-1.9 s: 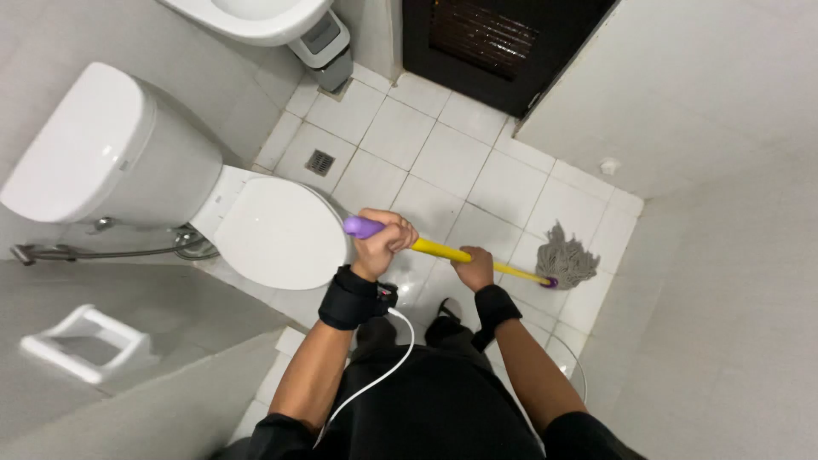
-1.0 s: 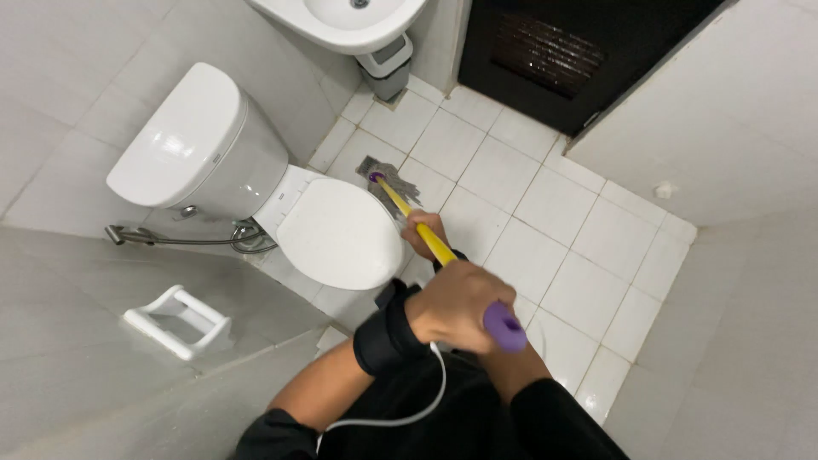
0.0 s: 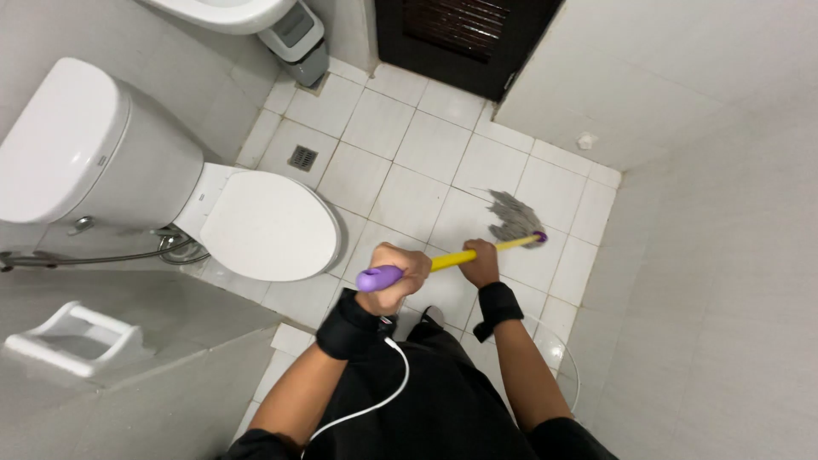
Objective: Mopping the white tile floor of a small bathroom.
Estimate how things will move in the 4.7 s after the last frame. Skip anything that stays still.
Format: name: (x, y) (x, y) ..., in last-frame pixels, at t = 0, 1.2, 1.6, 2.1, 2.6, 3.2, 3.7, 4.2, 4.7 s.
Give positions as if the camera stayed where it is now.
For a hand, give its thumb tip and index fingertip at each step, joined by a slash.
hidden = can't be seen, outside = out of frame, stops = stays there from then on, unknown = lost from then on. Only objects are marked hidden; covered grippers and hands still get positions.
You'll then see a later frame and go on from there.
yellow-handled string mop: (470, 254) (292, 231) (323, 245) (478, 248) (527, 273) (409, 220) (226, 231) (318, 214) (489, 194)
left hand: (416, 282)/(399, 285) (332, 304)/(315, 310) (311, 344)/(278, 350) (451, 322)/(428, 311) (484, 286)/(468, 285) (330, 256)/(320, 262) (138, 313)/(124, 334) (230, 277)/(220, 290) (436, 194)/(424, 202)
right hand: (460, 255)/(464, 254) (296, 237)/(307, 234) (328, 252)/(339, 248) (461, 245)/(470, 248) (513, 262)/(516, 273) (408, 218)/(412, 223) (245, 242)/(259, 239) (327, 228)/(328, 224) (476, 201)/(477, 197)

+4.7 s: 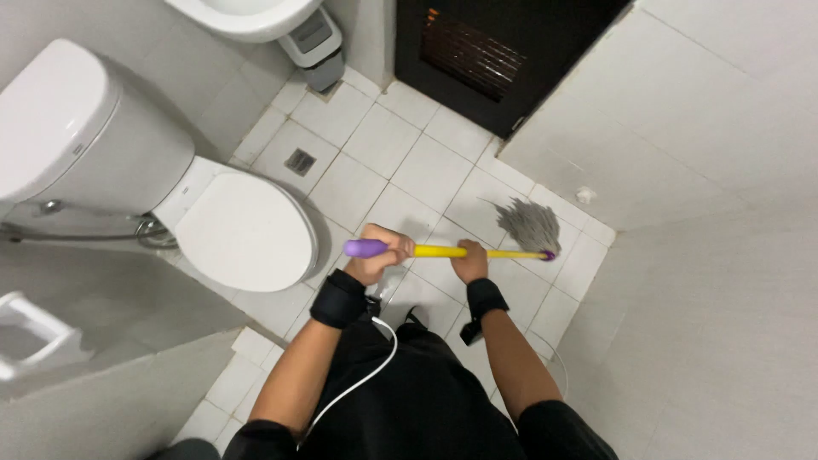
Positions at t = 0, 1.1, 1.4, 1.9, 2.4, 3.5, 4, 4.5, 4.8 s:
yellow-handled string mop: (463, 253) (260, 217) (231, 229) (380, 227) (471, 270) (216, 238) (372, 281) (425, 315) (340, 263)
left hand: (399, 256)/(385, 261) (152, 310)/(143, 324) (120, 320)/(104, 338) (281, 250)/(266, 257) (409, 269)/(395, 274) (91, 328)/(75, 339) (258, 315)/(239, 319) (343, 308)/(331, 314) (206, 269)/(196, 279)
right hand: (455, 250)/(457, 246) (267, 219)/(277, 223) (242, 237)/(248, 237) (380, 232)/(379, 229) (466, 260)/(472, 269) (235, 243)/(236, 242) (368, 281)/(370, 273) (418, 307)/(424, 298) (343, 255)/(350, 246)

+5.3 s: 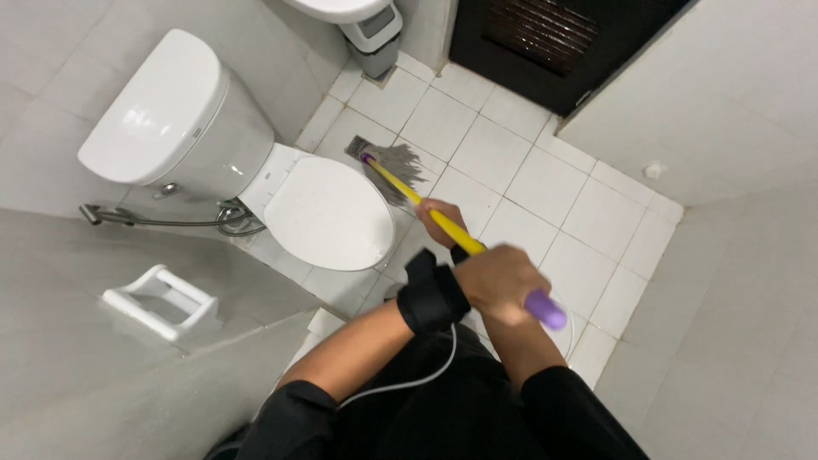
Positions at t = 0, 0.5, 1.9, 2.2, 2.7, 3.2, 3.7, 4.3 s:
yellow-handled string mop: (435, 215) (465, 238) (468, 235) (378, 207) (395, 199) (587, 213) (581, 227) (388, 180)
left hand: (535, 315)/(523, 302) (509, 348)/(479, 334) (403, 280)/(390, 288) (321, 287)/(310, 299) (322, 231)/(308, 255) (552, 197)/(535, 200) (535, 226)/(528, 230) (322, 236)/(316, 252)
right hand: (416, 202)/(421, 211) (435, 229)/(443, 231) (451, 237)/(453, 239) (367, 216)/(372, 216) (381, 211)/(383, 210) (557, 216)/(556, 215) (555, 232)/(555, 229) (363, 190)/(377, 195)

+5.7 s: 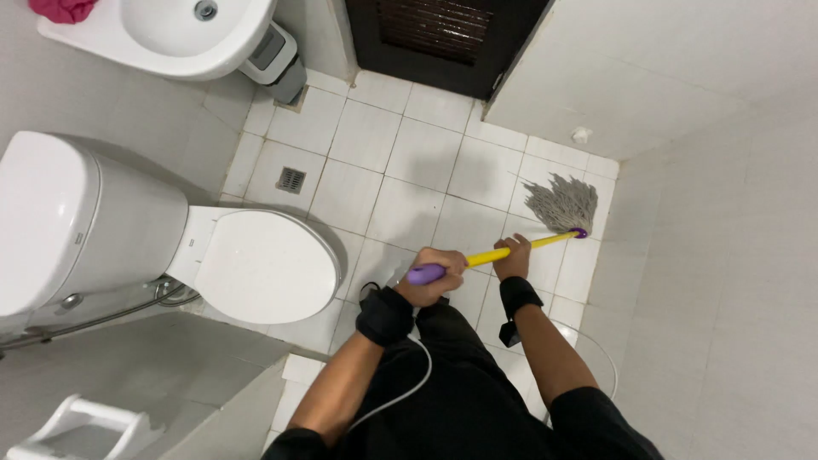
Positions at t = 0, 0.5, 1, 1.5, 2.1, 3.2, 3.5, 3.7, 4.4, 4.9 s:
yellow-handled string mop: (506, 252) (426, 235) (243, 279) (264, 276) (422, 211) (278, 228) (204, 250) (204, 254) (400, 262) (388, 286)
left hand: (460, 280)/(448, 282) (372, 313)/(356, 320) (203, 405)/(199, 429) (218, 394)/(207, 415) (341, 240)/(321, 242) (198, 332)/(181, 348) (159, 354)/(142, 374) (145, 357)/(131, 377) (301, 294)/(289, 310) (271, 295)/(261, 306)
right hand: (497, 244)/(499, 248) (425, 227)/(432, 229) (265, 278)/(260, 273) (285, 275)/(280, 272) (415, 211)/(418, 209) (295, 222)/(302, 226) (226, 244)/(234, 243) (222, 256)/(224, 252) (397, 259)/(397, 254) (386, 274)/(390, 275)

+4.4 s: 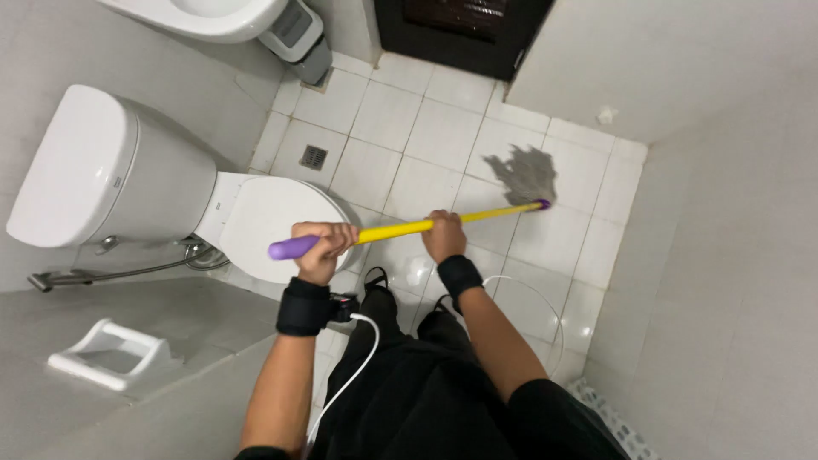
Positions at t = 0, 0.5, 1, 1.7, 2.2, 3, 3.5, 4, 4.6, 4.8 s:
yellow-handled string mop: (429, 225) (417, 246) (245, 204) (326, 233) (472, 276) (527, 304) (539, 243) (550, 212) (613, 148) (614, 147)
left hand: (335, 240)/(322, 255) (308, 234)/(298, 245) (107, 248)/(103, 270) (148, 221)/(139, 259) (422, 186)/(400, 192) (472, 272)/(459, 273) (476, 273)/(472, 273) (498, 220)/(484, 214) (605, 172)/(591, 162) (610, 170)/(595, 168)
right hand: (427, 228)/(426, 223) (415, 243)/(418, 243) (256, 208)/(272, 209) (310, 239)/(318, 236) (456, 262)/(457, 266) (510, 286)/(512, 294) (521, 238)/(524, 246) (535, 217)/(539, 219) (572, 173)/(578, 173) (574, 169)/(581, 169)

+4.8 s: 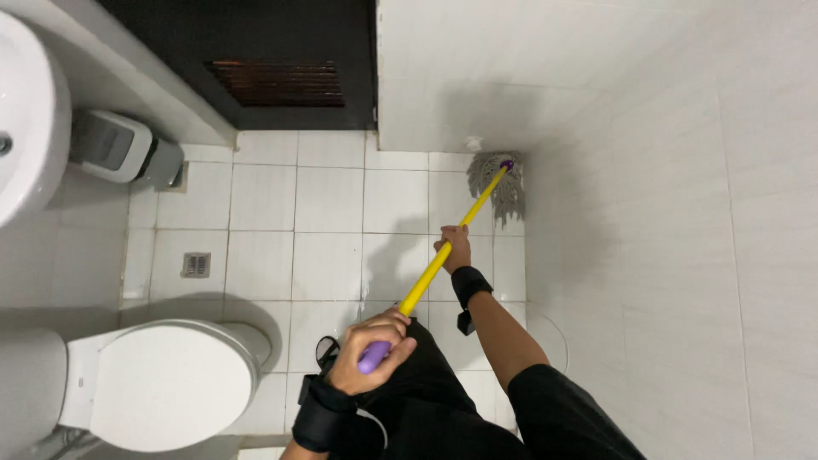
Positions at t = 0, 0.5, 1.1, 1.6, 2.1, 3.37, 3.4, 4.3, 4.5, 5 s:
yellow-handled string mop: (447, 247) (318, 290) outside (152, 432) (355, 353) outside outside (359, 318) (362, 314) (174, 387)
left hand: (412, 345)/(394, 351) (251, 452)/outside outside outside outside outside outside (257, 405)/(232, 418) (253, 408)/(231, 423) outside
right hand: (437, 242)/(443, 242) (331, 272)/(333, 267) (90, 435)/(108, 428) (209, 385)/(205, 381) (361, 315)/(374, 310) (124, 453)/(135, 447) (126, 451)/(137, 444) (376, 289)/(377, 287) (382, 284)/(386, 278) (225, 341)/(222, 340)

